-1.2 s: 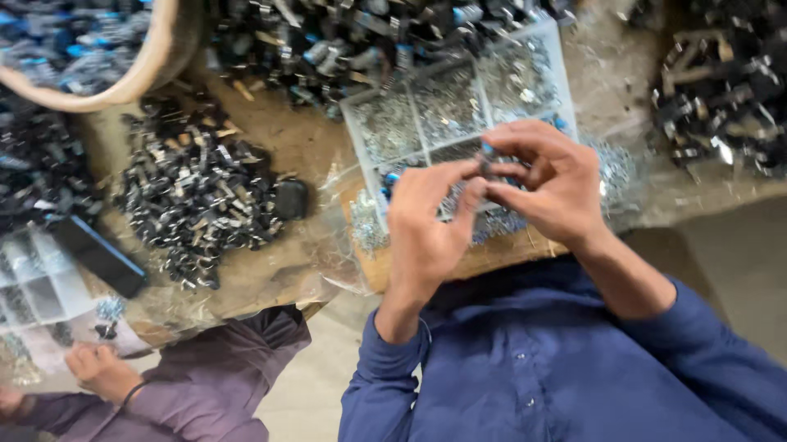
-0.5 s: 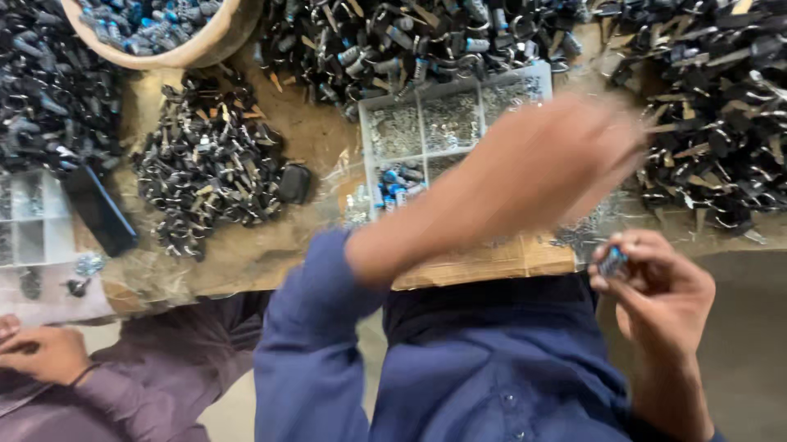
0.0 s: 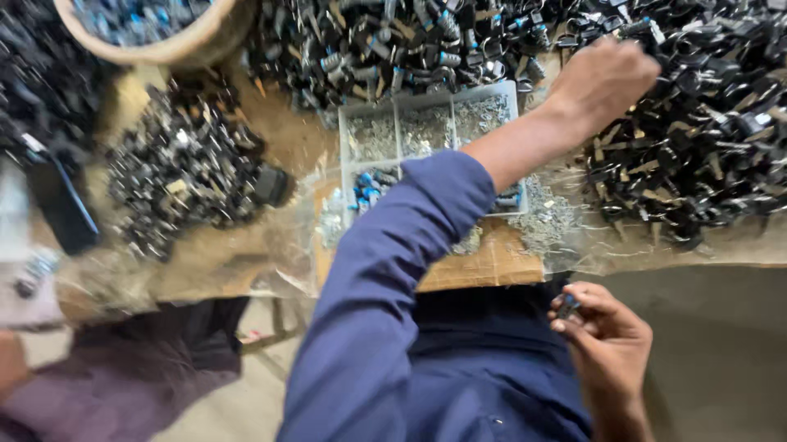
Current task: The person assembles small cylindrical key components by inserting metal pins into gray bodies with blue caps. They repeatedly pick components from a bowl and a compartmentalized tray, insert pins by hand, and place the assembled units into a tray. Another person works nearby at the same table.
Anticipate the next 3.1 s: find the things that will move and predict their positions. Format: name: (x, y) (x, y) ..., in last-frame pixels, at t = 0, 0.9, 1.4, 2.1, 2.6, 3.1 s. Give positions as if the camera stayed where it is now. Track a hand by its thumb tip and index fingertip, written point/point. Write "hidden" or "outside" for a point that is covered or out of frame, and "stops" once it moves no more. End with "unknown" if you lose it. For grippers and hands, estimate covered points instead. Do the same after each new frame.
gray lock cylinder with blue cap: (567, 307) (529, 288) (515, 294) (576, 252) (556, 271) (508, 322)
black-headed keys on a ring: hidden hidden (435, 354) (549, 267) (531, 264) (531, 264)
left hand: (616, 72)/(610, 80) (499, 124)/(499, 117) (429, 347)/(436, 342) (532, 269)/(542, 255) (466, 292)/(476, 276) (476, 298)/(490, 280)
right hand: (554, 324)/(572, 299) (530, 303)/(541, 278) (514, 309)/(525, 287) (560, 264)/(589, 250) (542, 284)/(567, 259) (503, 336)/(516, 310)

